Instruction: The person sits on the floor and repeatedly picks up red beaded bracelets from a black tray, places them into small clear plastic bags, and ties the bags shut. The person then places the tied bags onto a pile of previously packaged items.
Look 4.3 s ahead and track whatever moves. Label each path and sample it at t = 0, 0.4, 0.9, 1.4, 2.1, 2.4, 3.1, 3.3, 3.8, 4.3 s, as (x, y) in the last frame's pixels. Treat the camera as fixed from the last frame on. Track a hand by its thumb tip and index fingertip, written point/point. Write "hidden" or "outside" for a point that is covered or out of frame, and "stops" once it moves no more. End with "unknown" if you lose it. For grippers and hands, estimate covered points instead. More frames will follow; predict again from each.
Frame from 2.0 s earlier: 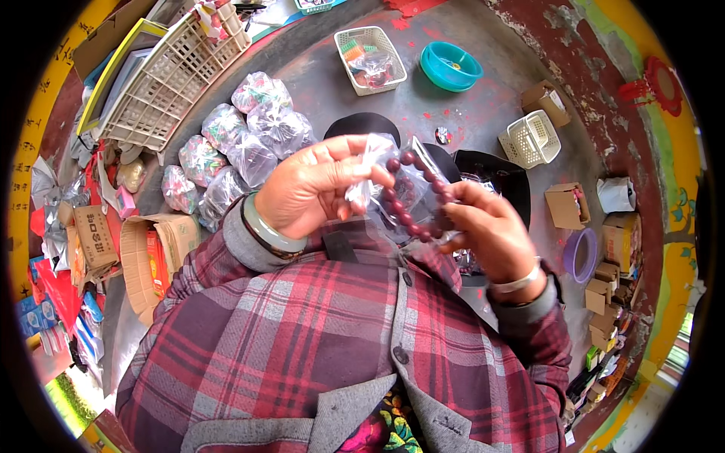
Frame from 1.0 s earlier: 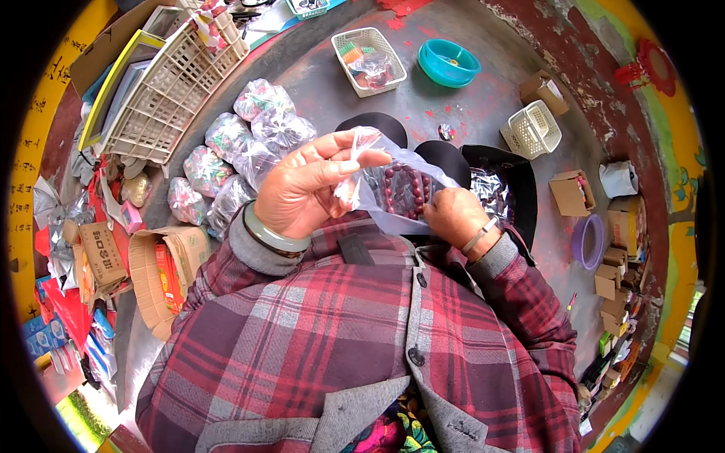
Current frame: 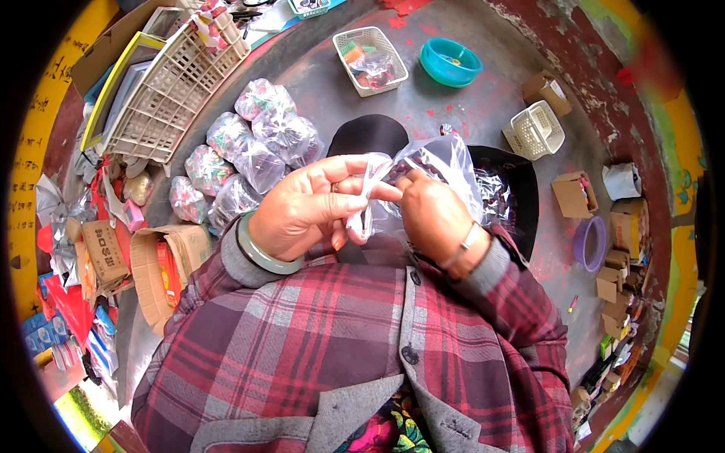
large translucent plastic bag: (421, 187) (412, 187) (409, 192) (392, 190) (415, 184) (408, 198) (395, 185) (397, 180) (407, 182) (406, 181)
red bead bracelet in clear sleeve: (412, 193) (409, 191) (426, 188) (406, 192) (432, 189) (427, 200) (416, 190) (415, 186) (425, 187) (428, 187)
left hand: (356, 199)/(380, 163) (354, 193)/(376, 158) (356, 195)/(376, 163) (343, 181)/(355, 138) (345, 172)/(353, 150) (327, 211)/(339, 187) (325, 194)/(320, 199) (332, 184)/(323, 188) (334, 170)/(333, 185) (330, 171)/(331, 189)
right hand: (409, 203)/(407, 196) (425, 182)/(433, 179) (442, 184)/(444, 188) (425, 190)/(433, 186) (478, 196)/(476, 172) (494, 249)/(476, 225) (472, 168)/(470, 174) (464, 167)/(462, 171) (459, 179)/(465, 180) (448, 184)/(455, 182)

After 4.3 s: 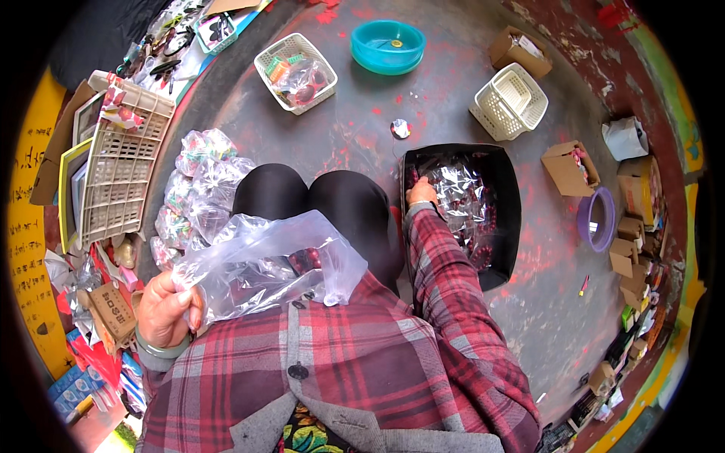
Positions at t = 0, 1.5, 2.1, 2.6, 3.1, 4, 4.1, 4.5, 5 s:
large translucent plastic bag: (275, 264) (277, 262) (270, 273) (243, 309) (209, 313) (199, 317) (199, 316) (191, 291) (223, 279)
red bead bracelet in clear sleeve: (306, 262) (305, 257) (302, 269) (256, 308) (217, 322) (205, 322) (206, 322) (205, 318) (204, 313)
red bead bracelet in clear sleeve: hidden (419, 182) (477, 183) (346, 381) (291, 298) (231, 297) (231, 290) (224, 291) (244, 285)
left hand: (181, 294)/(193, 303) (191, 287)/(199, 296) (193, 296)/(206, 299) (190, 309)/(217, 273) (174, 308)/(189, 266) (175, 327)/(180, 273) (174, 326)/(179, 272) (166, 304)/(166, 257) (164, 317)/(179, 273)
right hand: (413, 189)/(422, 184) (427, 176)/(422, 178) (491, 189)/(482, 183) (364, 375)/(335, 353) (301, 296)/(284, 273) (257, 309)/(234, 296) (257, 306)/(236, 292) (240, 306)/(234, 290) (221, 261)/(234, 260)

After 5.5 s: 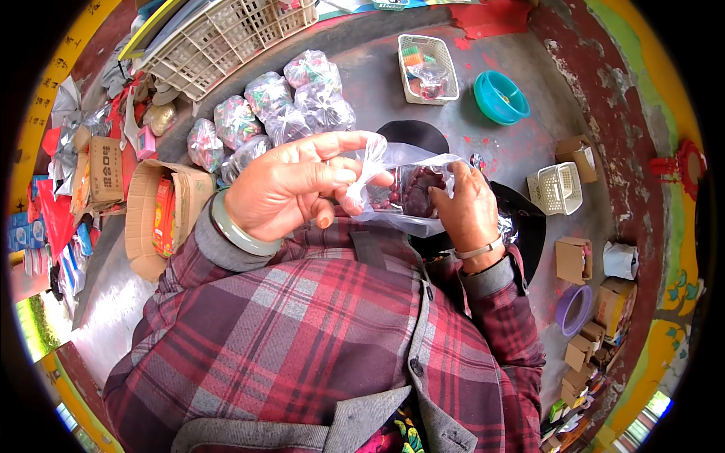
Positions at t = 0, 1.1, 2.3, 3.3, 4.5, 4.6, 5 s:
large translucent plastic bag: (408, 185) (411, 189) (451, 219) (431, 206) (439, 206) stops
red bead bracelet in clear sleeve: (424, 190) (425, 190) (472, 225) (448, 204) (458, 206) stops
red bead bracelet in clear sleeve: (386, 193) (379, 186) (434, 212) (427, 198) (435, 198) stops
left hand: (341, 168)/(370, 141) (331, 171)/(358, 132) (369, 191)/(390, 158) (371, 173)/(377, 142) (370, 181)/(387, 157) stops
right hand: (439, 190)/(453, 175) (463, 183)/(486, 156) (511, 252)/(505, 242) (472, 284)/(486, 297) (468, 284)/(467, 282) (471, 283)/(470, 282) (464, 290)/(464, 286)

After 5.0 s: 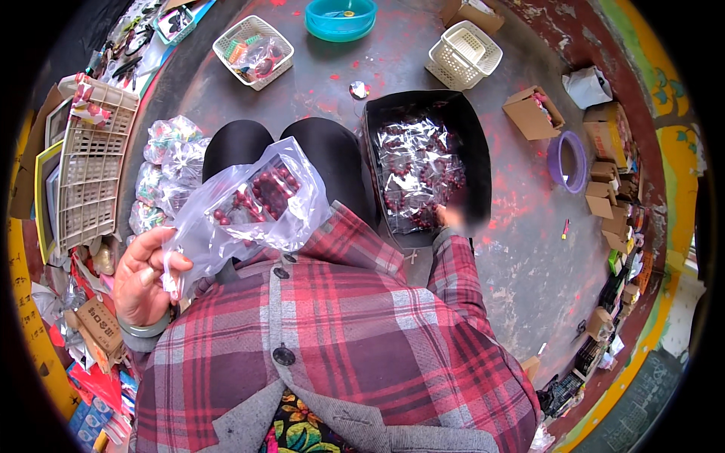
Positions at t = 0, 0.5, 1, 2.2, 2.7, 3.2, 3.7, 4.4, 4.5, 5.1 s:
large translucent plastic bag: (250, 210) (250, 207) (250, 207) (251, 206) (251, 207) (250, 209) (224, 220) (193, 257) (189, 257) (216, 238)
red bead bracelet in clear sleeve: (274, 189) (276, 188) (277, 187) (276, 189) (276, 188) (276, 190) (236, 208) hidden hidden hidden
red bead bracelet in clear sleeve: (237, 207) (238, 206) (242, 205) (238, 207) (237, 208) (237, 210) (201, 233) hidden hidden hidden
red bead bracelet in clear sleeve: hidden hidden hidden (392, 170) (392, 170) (386, 165) (441, 117) (206, 267) (208, 260) (223, 247)
left hand: (145, 272)/(167, 224) (145, 272)/(165, 225) (149, 268)/(166, 219) (149, 260)/(172, 223) (146, 261)/(170, 222) (151, 263)/(175, 223) (164, 269)/(173, 216) (172, 278)/(146, 209) (174, 281)/(148, 214) (173, 295)/(154, 226)
right hand: (436, 211)/(434, 207) (441, 179)/(436, 178) (431, 178)/(442, 175) (429, 166)/(433, 161) (396, 174)/(413, 170) (386, 172)/(401, 164) (443, 123)/(449, 112) (270, 230)/(249, 206) (278, 225)/(252, 206) (242, 210)/(233, 186)

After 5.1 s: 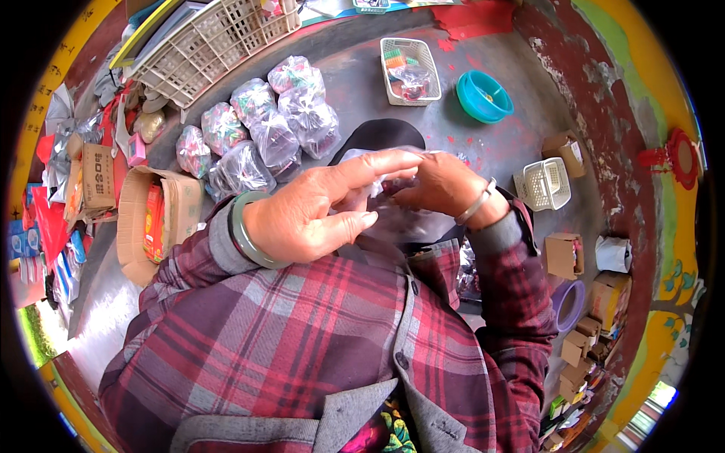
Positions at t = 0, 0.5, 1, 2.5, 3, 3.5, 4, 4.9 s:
large translucent plastic bag: (397, 202) (408, 188) (442, 196) (440, 199) (435, 196) (437, 198) stops
red bead bracelet in clear sleeve: (397, 213) (404, 182) (449, 194) (421, 199) stops
left hand: (364, 218)/(405, 155) (354, 196)/(392, 135) (367, 189)/(394, 131) (358, 195)/(378, 148) (349, 182)/(372, 144) (351, 186)/(375, 148) (362, 191)/(381, 150) (358, 197)/(383, 157)
right hand: (401, 195)/(403, 173) (456, 211)/(451, 211) (500, 230)/(504, 230) (435, 255)/(437, 258) (469, 251)/(466, 250) (500, 275)/(496, 273) (465, 286)/(466, 283) (450, 292)/(449, 284)

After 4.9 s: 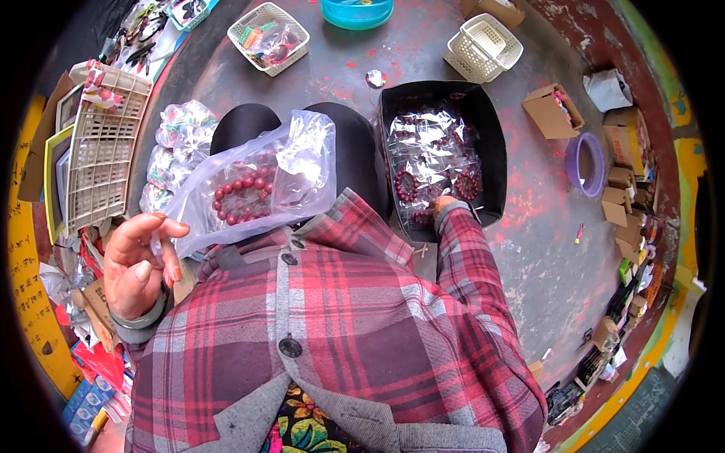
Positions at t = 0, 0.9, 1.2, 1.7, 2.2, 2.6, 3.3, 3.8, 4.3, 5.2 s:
large translucent plastic bag: (256, 185) (183, 235) (164, 240) (162, 244) (194, 224) (228, 196) (245, 194) (251, 184) (255, 183) (180, 241)
red bead bracelet in clear sleeve: (242, 199) (177, 247) (163, 244) (160, 244) hidden hidden hidden hidden hidden hidden
red bead bracelet in clear sleeve: (425, 214) (110, 376) (127, 295) (163, 276) (136, 258) (170, 245) (230, 203) (236, 198) (237, 197) (125, 282)
red bead bracelet in clear sleeve: (467, 186) (467, 186) (467, 186) (467, 186) (467, 186) (467, 186) (467, 186) (465, 183) (454, 185) (180, 163)
left hand: (142, 272)/(157, 211) (133, 245)/(146, 169) (132, 248)/(143, 173) (135, 248)/(145, 178) (129, 255)/(148, 183) (143, 258)/(154, 182) (127, 261)/(138, 196) (111, 251)/(125, 187) (112, 247)/(129, 182) (124, 257)/(139, 171)
right hand: (441, 216)/(437, 207) (312, 299)/(169, 179) (256, 211)/(235, 194) (276, 211)/(266, 199) (235, 190)/(229, 178) (251, 202)/(243, 195) (488, 174)/(489, 172) (463, 187)/(477, 182) (457, 192)/(469, 186) (303, 129)/(269, 99)

